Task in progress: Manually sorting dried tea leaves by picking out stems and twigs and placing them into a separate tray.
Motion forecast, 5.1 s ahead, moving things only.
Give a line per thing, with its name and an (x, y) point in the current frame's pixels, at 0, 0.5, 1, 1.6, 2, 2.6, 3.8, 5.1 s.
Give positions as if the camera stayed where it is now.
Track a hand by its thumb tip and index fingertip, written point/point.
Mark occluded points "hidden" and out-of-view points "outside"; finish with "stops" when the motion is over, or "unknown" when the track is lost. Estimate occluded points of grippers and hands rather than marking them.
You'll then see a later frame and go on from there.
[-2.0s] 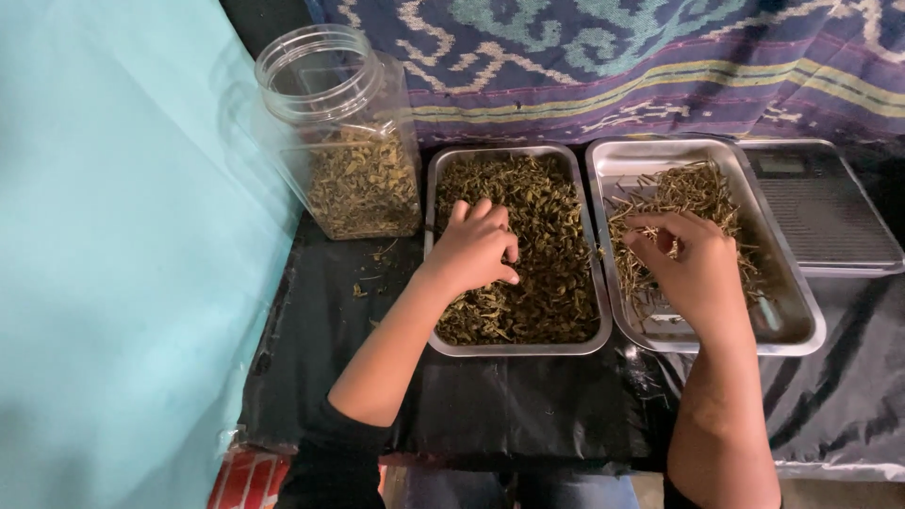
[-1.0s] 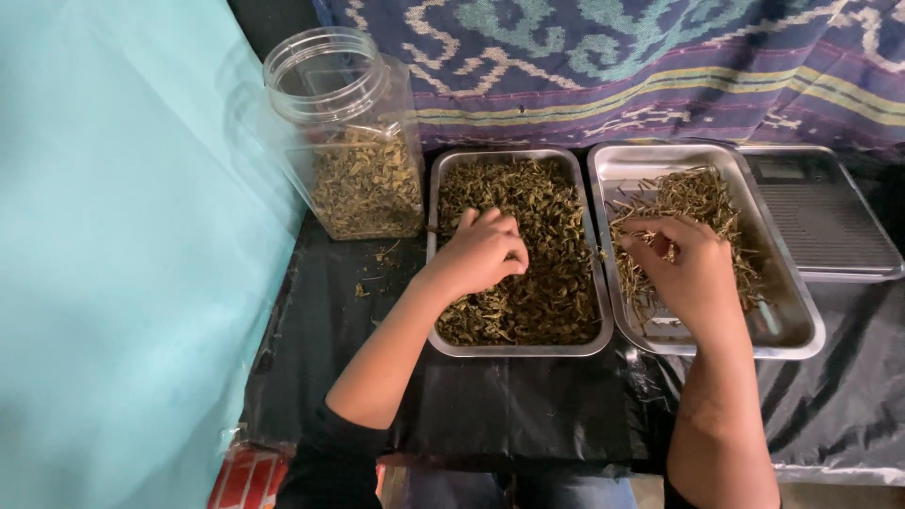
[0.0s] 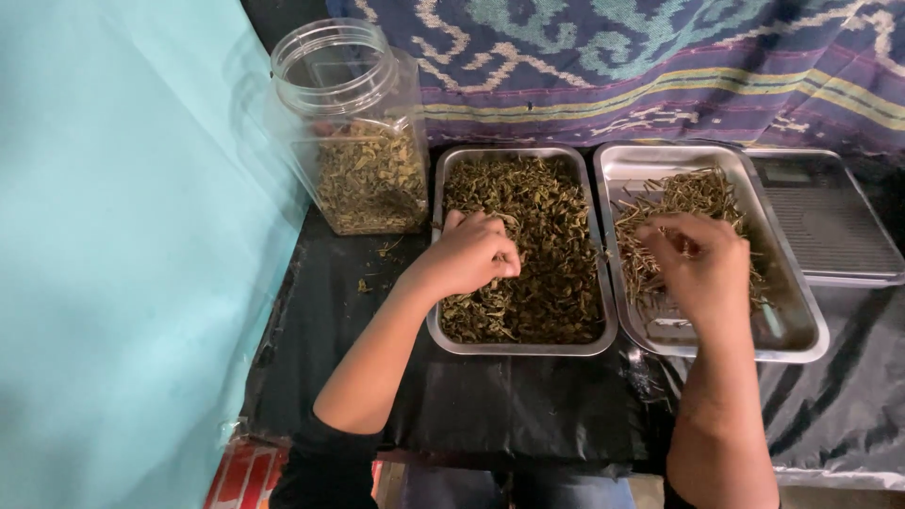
left hand: (514, 273)/(515, 280) (512, 281)/(500, 283) (503, 272)/(516, 276) (521, 283)/(525, 275) (518, 285)/(533, 277) (520, 261)/(510, 271) (578, 275)/(613, 263) (520, 209)/(531, 205)
right hand: (643, 234)/(643, 226) (675, 229)/(681, 222) (663, 233)/(661, 225) (656, 234)/(659, 216) (651, 234)/(654, 216) (643, 241)/(643, 225) stops

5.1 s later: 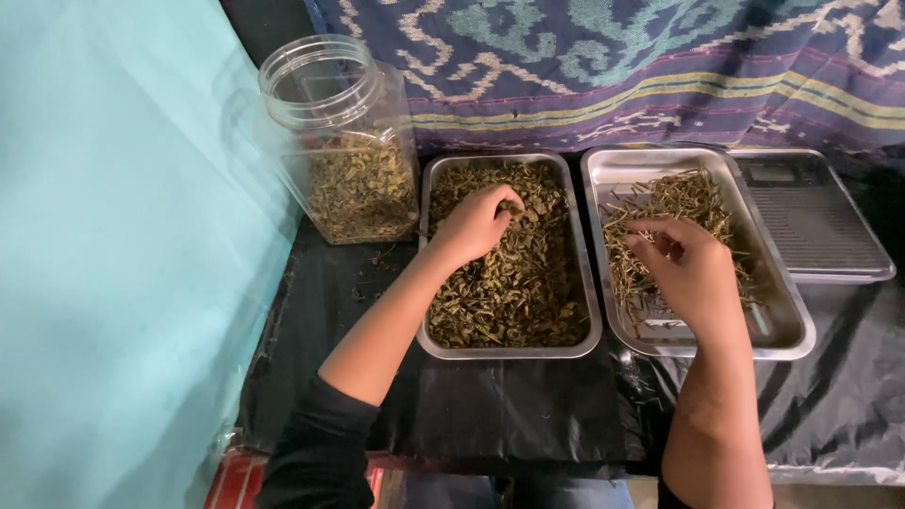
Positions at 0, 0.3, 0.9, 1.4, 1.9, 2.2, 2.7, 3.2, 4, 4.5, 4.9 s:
small dried tea stem: hidden hidden hidden hidden (547, 268) (544, 269) (652, 236) hidden hidden hidden hidden
left hand: (509, 214)/(520, 210) (509, 226)/(528, 243) (488, 285)/(506, 312) (520, 277)/(524, 262) (541, 274)/(532, 268) (541, 272)/(527, 269) (514, 248)/(510, 250) (512, 248)/(529, 244) (565, 276)/(571, 244) (523, 279)/(516, 285) (524, 269)/(519, 273)
right hand: (631, 242)/(629, 229) (630, 244)/(628, 227) (629, 244)/(625, 229) (625, 245)/(621, 231) (580, 267)/(578, 255) (551, 265)/(550, 258) (663, 240)/(651, 239) (661, 241)/(674, 210) (576, 261)/(583, 261) (625, 241)/(640, 218) (573, 268)/(570, 261)

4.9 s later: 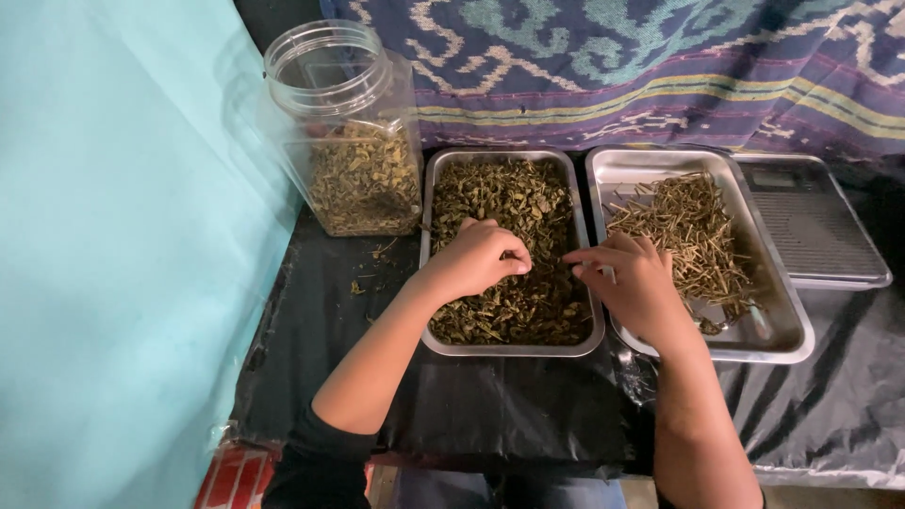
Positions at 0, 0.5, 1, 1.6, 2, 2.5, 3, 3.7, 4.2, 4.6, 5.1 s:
small dried tea stem: hidden hidden hidden (569, 256) (667, 231) hidden hidden hidden hidden hidden hidden
left hand: (528, 267)/(523, 271) (527, 288)/(520, 288) (522, 287)/(516, 289) (560, 269)/(554, 235) (498, 256)/(512, 248) (523, 271)/(522, 257) (534, 258)/(531, 258) (549, 276)/(560, 244) (518, 277)/(535, 276) (525, 275)/(526, 273) (552, 271)/(546, 248)
right hand: (577, 267)/(574, 260) (562, 279)/(560, 268) (555, 279)/(553, 269) (574, 264)/(573, 258) (671, 233)/(675, 241) (664, 235)/(661, 237) (593, 249)/(597, 245) (552, 259)/(553, 263) (645, 231)/(658, 237) (664, 227)/(671, 230) (555, 276)/(549, 263)

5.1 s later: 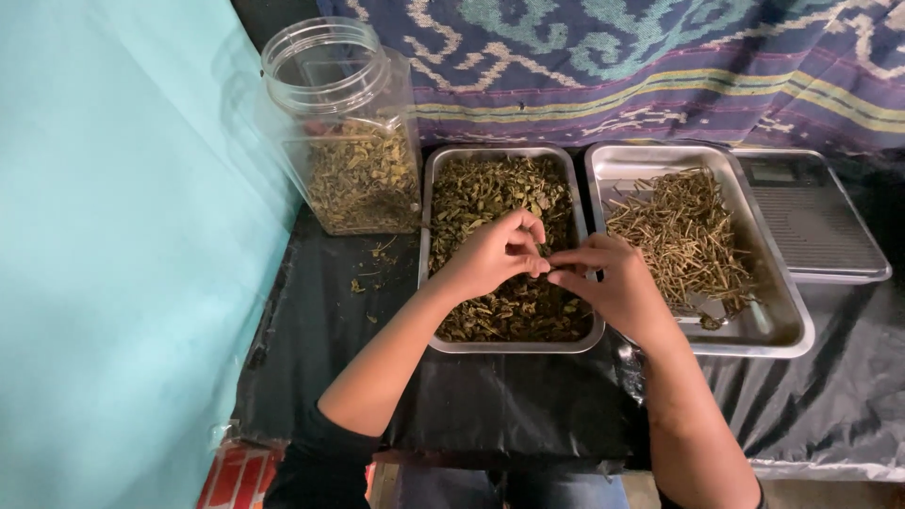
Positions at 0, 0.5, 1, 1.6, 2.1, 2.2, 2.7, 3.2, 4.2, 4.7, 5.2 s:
small dried tea stem: hidden hidden hidden hidden (540, 246) (542, 245) (550, 262) (549, 266) hidden hidden hidden
left hand: (552, 267)/(546, 244) (508, 272)/(518, 264) (506, 239)/(502, 244) (512, 259)/(511, 259) (538, 251)/(540, 253) (538, 254)/(541, 246) (547, 274)/(544, 240) (555, 282)/(558, 248) (542, 310)/(540, 307) (544, 319)/(532, 290) (527, 265)/(532, 258)
right hand: (555, 272)/(549, 259) (667, 242)/(690, 214) (656, 235)/(672, 208) (654, 233)/(662, 208) (650, 231)/(660, 206) (649, 234)/(654, 206) (554, 257)/(553, 249) (553, 269)/(552, 263) (581, 313)/(592, 316) (586, 273)/(593, 273) (589, 253)/(589, 248)

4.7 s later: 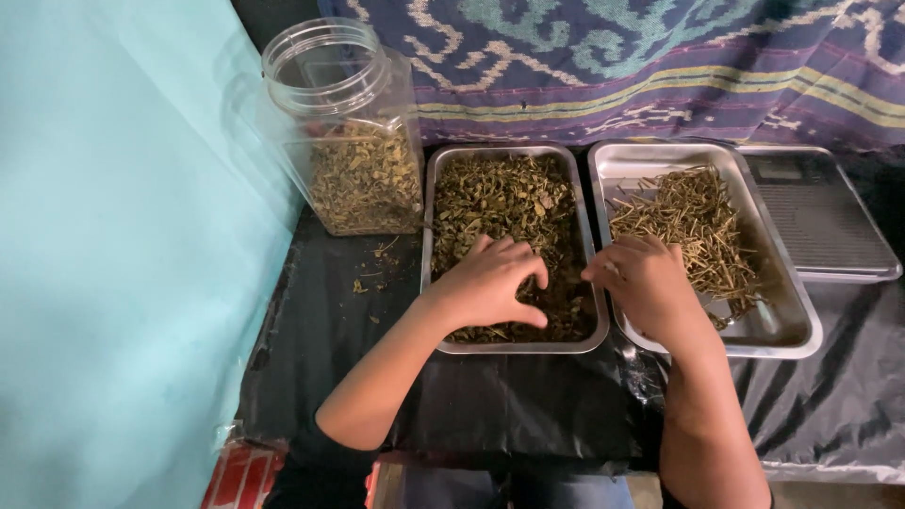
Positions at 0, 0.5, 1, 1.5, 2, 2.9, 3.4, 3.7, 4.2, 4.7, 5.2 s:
thin pale tea twig: hidden hidden hidden hidden hidden hidden (552, 297) (541, 282) (549, 283) (544, 287) (561, 281)
left hand: (544, 319)/(533, 290) (528, 264)/(533, 258) (525, 262)/(526, 254) (525, 286)/(521, 281) (538, 293)/(526, 288) (553, 304)/(558, 296) (542, 294)/(534, 294) (532, 288)/(522, 285) (532, 293)/(530, 287) (536, 285)/(521, 273) (544, 272)/(543, 272)
right hand: (587, 273)/(595, 273) (591, 252)/(590, 248) (587, 288)/(574, 283) (604, 267)/(585, 260) (590, 263)/(585, 254) (587, 263)/(588, 250) (587, 261)/(583, 247) (580, 270)/(575, 259) (564, 274)/(566, 271) (635, 251)/(649, 234) (569, 282)/(564, 279)

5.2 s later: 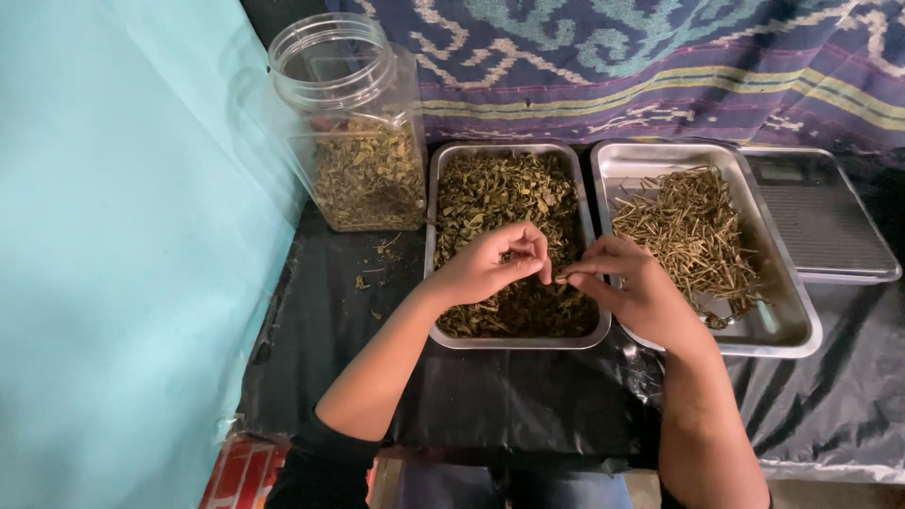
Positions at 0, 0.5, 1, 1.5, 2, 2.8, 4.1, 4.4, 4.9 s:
short tea stem with leaf: hidden hidden hidden hidden hidden (544, 277) (559, 262) (560, 258) (555, 250)
left hand: (547, 269)/(545, 269) (549, 307)/(566, 290) (521, 275)/(528, 268) (514, 257)/(509, 254) (518, 255)/(514, 252) (539, 275)/(532, 276) (531, 257)/(535, 245) (537, 261)/(544, 242) (560, 272)/(558, 242)
right hand: (571, 280)/(566, 277) (667, 235)/(688, 228) (648, 239)/(657, 224) (576, 291)/(575, 268) (556, 283)/(562, 276) (569, 255)/(567, 253) (565, 272)/(568, 269) (568, 267)/(568, 263) (555, 263)/(560, 254)

